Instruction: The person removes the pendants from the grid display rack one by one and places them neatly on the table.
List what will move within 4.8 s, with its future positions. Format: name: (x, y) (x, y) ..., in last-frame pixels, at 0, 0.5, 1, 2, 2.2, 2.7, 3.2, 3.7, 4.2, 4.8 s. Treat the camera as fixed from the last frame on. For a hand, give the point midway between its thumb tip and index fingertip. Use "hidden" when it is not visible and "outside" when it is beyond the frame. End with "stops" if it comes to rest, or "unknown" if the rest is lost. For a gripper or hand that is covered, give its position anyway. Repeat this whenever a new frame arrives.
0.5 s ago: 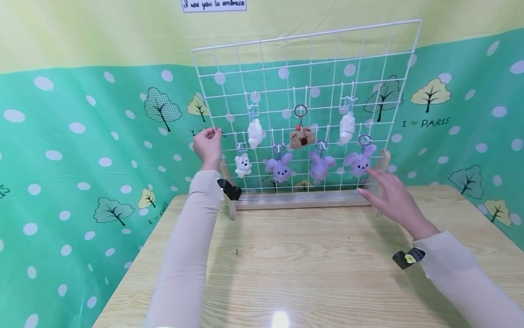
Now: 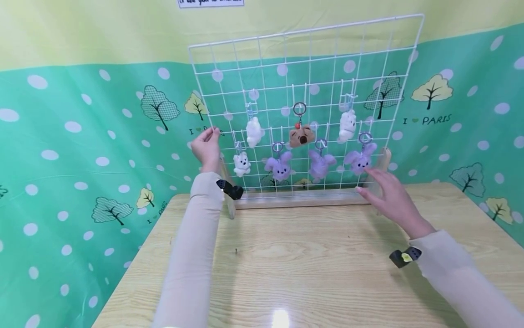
purple plush bunny keychain: (360, 161) (360, 161) (361, 162) (360, 162) (360, 161) (365, 166) (360, 189) (336, 215) (314, 233) (294, 239)
right hand: (360, 180) (360, 161) (369, 139) (368, 140) (369, 139) (373, 143) (366, 168) (340, 196) (314, 214) (293, 219)

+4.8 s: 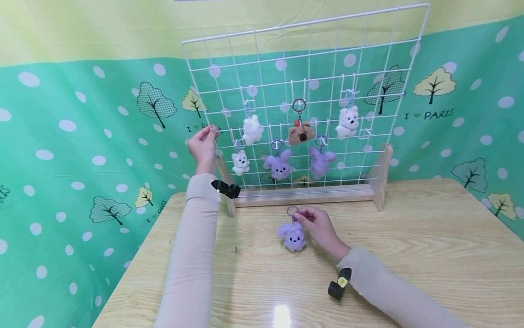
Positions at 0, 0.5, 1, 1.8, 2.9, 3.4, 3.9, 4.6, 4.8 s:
purple plush bunny keychain: (294, 238) (294, 231) stops
right hand: (292, 217) (291, 210) (292, 208) (294, 211) (323, 154) (324, 143) stops

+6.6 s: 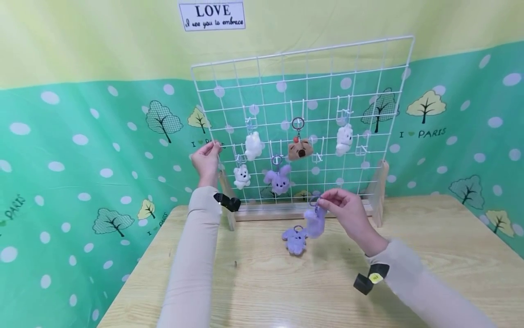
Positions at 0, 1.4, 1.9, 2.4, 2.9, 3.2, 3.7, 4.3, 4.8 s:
purple plush bunny keychain: (314, 221) (307, 242) (318, 242) (318, 239) (320, 237) (316, 239) stops
right hand: (318, 201) (310, 225) (323, 225) (320, 218) (319, 221) (314, 214) (292, 177) (280, 161) (277, 162)

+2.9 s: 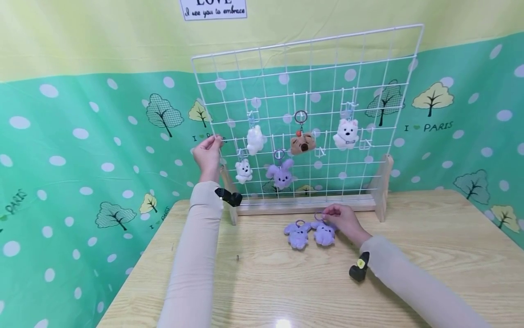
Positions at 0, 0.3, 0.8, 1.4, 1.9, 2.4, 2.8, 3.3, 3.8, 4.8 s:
purple plush bunny keychain: (282, 176) (282, 176) (282, 176) (280, 176) (277, 176) (277, 180) (279, 184) (287, 192) (300, 212) (350, 241)
right hand: (322, 217) (317, 210) (294, 172) (282, 156) (279, 157) (277, 157) (278, 161) (285, 170) (300, 191) (353, 222)

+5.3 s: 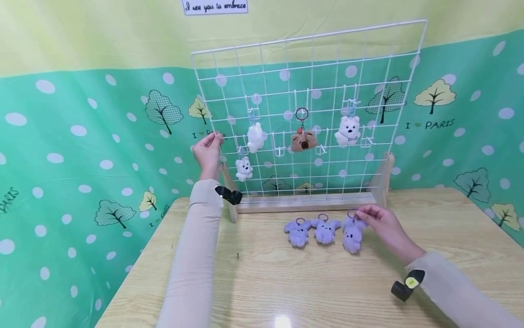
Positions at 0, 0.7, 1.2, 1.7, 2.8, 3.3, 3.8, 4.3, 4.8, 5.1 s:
right hand: (356, 214) (352, 211) (351, 216) (347, 202) (307, 130) (307, 113) stops

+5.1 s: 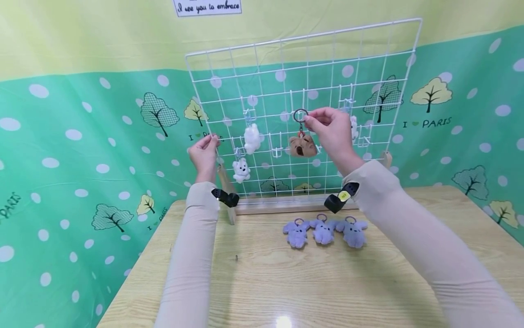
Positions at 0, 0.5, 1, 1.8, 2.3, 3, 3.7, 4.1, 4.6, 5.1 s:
brown plush capybara keychain: (302, 146) (317, 156) (338, 183) (363, 218) (373, 231) (373, 239) (383, 237) (380, 233) stops
right hand: (303, 116) (319, 124) (344, 154) (374, 196) (384, 212) (387, 224) (392, 219) (385, 217) (380, 218) (376, 185)

